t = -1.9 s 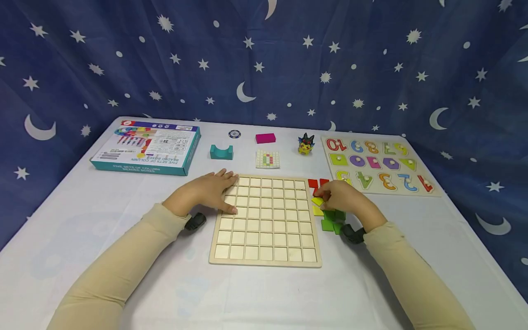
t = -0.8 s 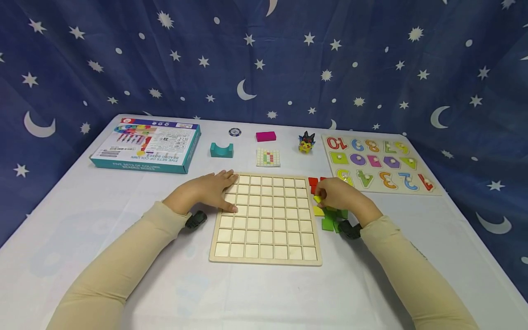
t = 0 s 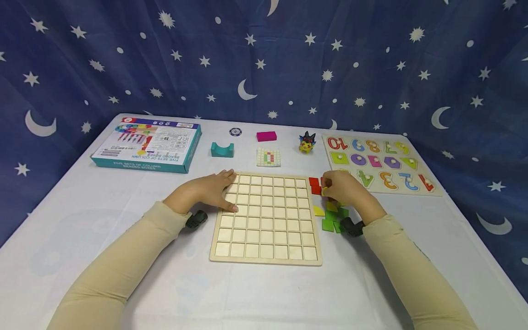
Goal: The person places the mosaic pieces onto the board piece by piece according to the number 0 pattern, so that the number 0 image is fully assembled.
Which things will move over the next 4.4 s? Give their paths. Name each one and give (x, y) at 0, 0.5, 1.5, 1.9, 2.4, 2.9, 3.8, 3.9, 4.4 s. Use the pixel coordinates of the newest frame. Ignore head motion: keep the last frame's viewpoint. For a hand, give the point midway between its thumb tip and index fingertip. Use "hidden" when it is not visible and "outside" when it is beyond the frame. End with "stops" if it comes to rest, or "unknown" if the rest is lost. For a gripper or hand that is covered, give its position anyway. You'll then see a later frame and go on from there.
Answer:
yellow quarter-circle tile: (323, 191) (300, 188) (256, 189) stops
yellow quarter-circle tile: (332, 206) (332, 206) (332, 206) (332, 206) (332, 206) (332, 206) (330, 205) (330, 205) (316, 195)
right hand: (322, 192) (300, 188) (256, 186) (257, 189) (277, 184) (314, 190) (329, 206) (328, 205) (313, 192)

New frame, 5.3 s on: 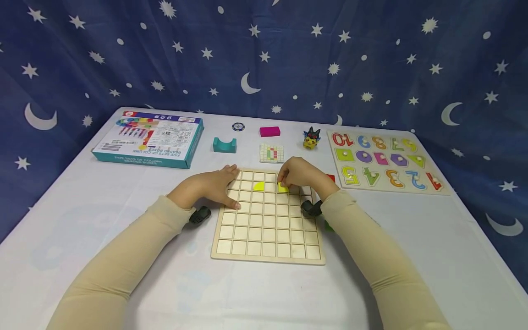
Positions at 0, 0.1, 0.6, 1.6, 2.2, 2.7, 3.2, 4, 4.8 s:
red square tile: hidden hidden hidden (320, 188) (319, 188) (320, 186) (294, 181) (270, 187) (270, 188)
right hand: (280, 184) (280, 185) (283, 184) (320, 188) (319, 189) (319, 183) (294, 178) (269, 184) (299, 182)

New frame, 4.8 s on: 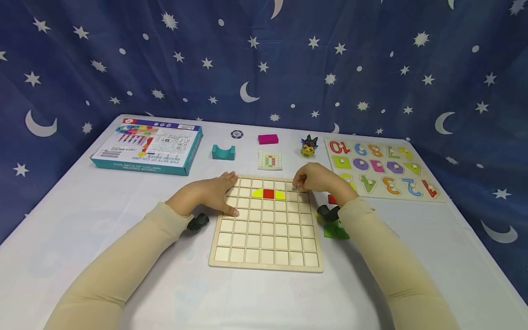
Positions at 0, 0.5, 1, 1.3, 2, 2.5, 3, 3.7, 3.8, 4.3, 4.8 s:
red square tile: (332, 200) (332, 200) (333, 200) (332, 199) (325, 199) (299, 199) (280, 204) stops
right hand: (297, 189) (326, 194) (333, 201) (332, 202) (326, 196) (301, 194) (281, 201) (281, 200) (283, 198) (302, 185) (322, 184)

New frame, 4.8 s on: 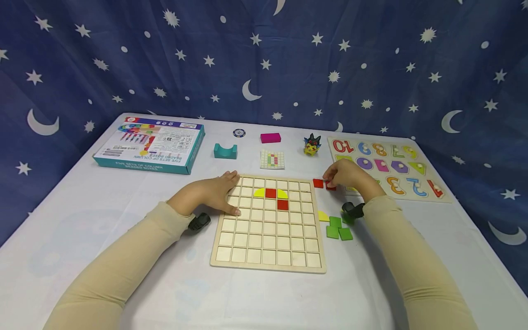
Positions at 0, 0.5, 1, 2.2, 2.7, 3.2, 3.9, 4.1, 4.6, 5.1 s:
red square tile: (330, 186) (328, 186) (328, 191) (288, 210) (283, 216) stops
right hand: (325, 183) (325, 187) (327, 190) (287, 206) (281, 213) (282, 210) (302, 191) (308, 187) (313, 182) (315, 184)

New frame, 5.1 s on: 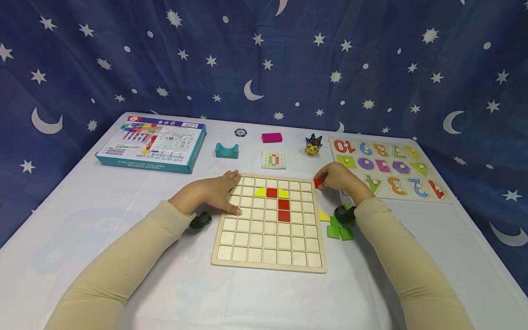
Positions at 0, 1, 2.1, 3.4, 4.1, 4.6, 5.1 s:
red square tile: (318, 183) (299, 208) (284, 228) stops
right hand: (316, 184) (298, 204) (284, 220) (320, 215) (321, 213) (323, 213) (319, 208)

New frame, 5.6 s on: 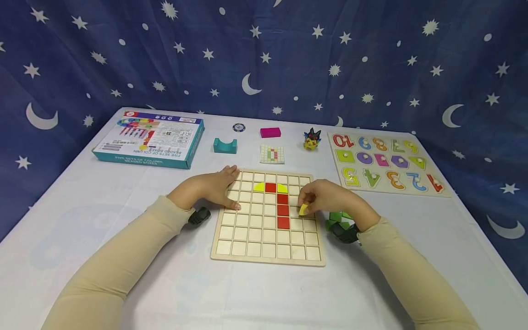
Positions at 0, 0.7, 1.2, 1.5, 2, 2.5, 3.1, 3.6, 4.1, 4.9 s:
yellow quarter-circle tile: (303, 210) (284, 230) (282, 236) stops
green square tile: (346, 215) (346, 215) (346, 215) (346, 215) hidden hidden (346, 212) (343, 213) (336, 209) (280, 223)
right hand: (302, 211) (284, 230) (279, 234) (278, 234) (297, 221) (336, 214) (343, 213) (340, 214) (334, 208) (277, 221)

